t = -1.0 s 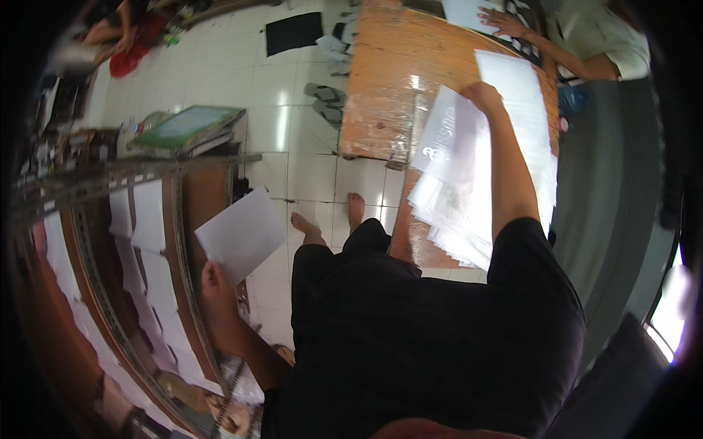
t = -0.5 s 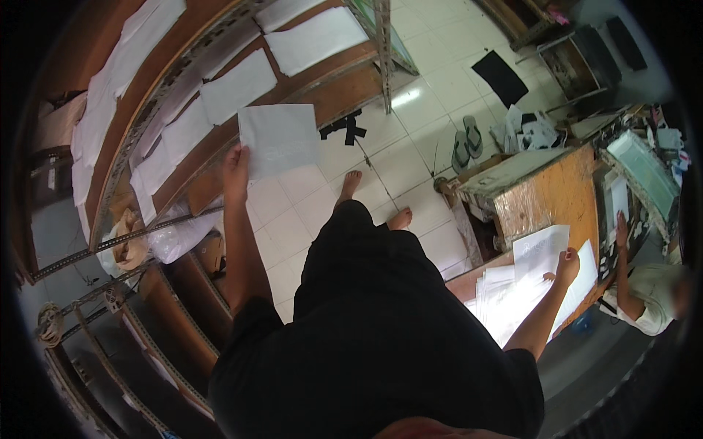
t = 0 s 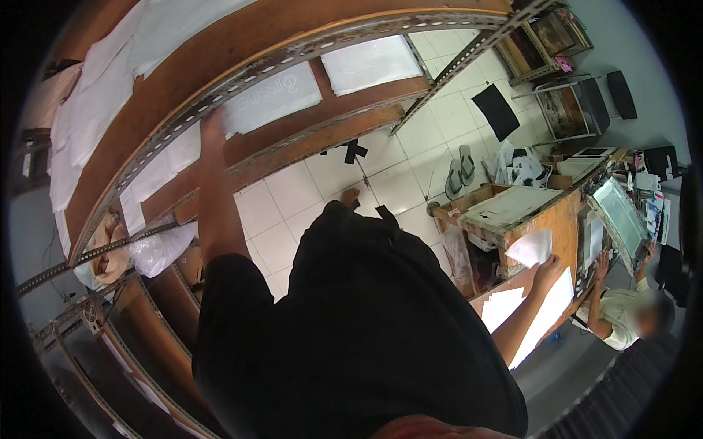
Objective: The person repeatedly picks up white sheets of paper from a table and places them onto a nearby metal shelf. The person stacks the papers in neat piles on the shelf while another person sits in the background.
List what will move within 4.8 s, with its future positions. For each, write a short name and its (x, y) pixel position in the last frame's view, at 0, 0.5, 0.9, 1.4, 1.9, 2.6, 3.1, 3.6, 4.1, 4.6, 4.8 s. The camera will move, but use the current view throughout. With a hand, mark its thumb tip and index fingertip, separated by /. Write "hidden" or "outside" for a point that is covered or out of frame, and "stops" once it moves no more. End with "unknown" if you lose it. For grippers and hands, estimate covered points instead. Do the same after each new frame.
white printed sheet: (531, 248) (522, 203) (494, 188) (451, 174) (502, 233) (494, 276) (448, 202) (324, 218) (209, 161) (182, 94) (193, 76)
white printed sheet: hidden hidden hidden hidden hidden hidden (535, 281) (533, 275) (504, 231) (421, 245) (405, 261)
left hand: (221, 105)/(221, 103) (233, 106)/(223, 100) (243, 108)/(231, 99) (424, 189)/(431, 185) (466, 242)/(470, 233) (466, 266)/(464, 262) (420, 200)/(416, 194) (285, 233)/(283, 226) (166, 164)/(165, 158) (151, 103)/(151, 100) (162, 99)/(161, 91)
right hand: (551, 256)/(552, 257) (553, 228)/(553, 229) (529, 213)/(529, 214) (446, 206)/(447, 200) (479, 260)/(482, 252) (493, 289)/(505, 279) (555, 278)/(558, 275) (553, 263)/(554, 261) (524, 249)/(528, 246) (447, 269)/(456, 267) (434, 288)/(444, 286)

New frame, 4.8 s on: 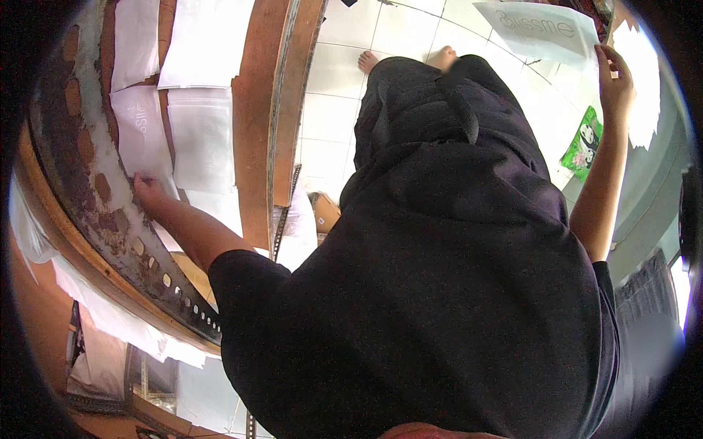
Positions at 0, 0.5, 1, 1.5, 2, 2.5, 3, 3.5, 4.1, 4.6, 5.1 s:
white printed sheet: (142, 132) (142, 139) (154, 140) (154, 140) (154, 140) (154, 140) (154, 140) (154, 140) (154, 140) hidden hidden
white printed sheet: (540, 33) (544, 26) (568, 67) (593, 75) (619, 60) (590, 13) (599, 13) (552, 48) (474, 133) (215, 163) (212, 137)
left hand: (149, 177)/(140, 177) (145, 185)/(141, 185) (507, 31)/(505, 13) (587, 76)/(583, 72) (610, 58)/(604, 54) (588, 15)/(582, 5) (613, 31)/(605, 21) (570, 108)/(550, 91) (463, 176)/(457, 170) (207, 227)/(204, 224) (204, 184)/(203, 188)
right hand: (596, 50)/(599, 44) (592, 51)/(592, 45) (588, 68)/(589, 64) (597, 80)/(598, 76) (627, 76)/(629, 67) (639, 78)/(639, 71) unknown

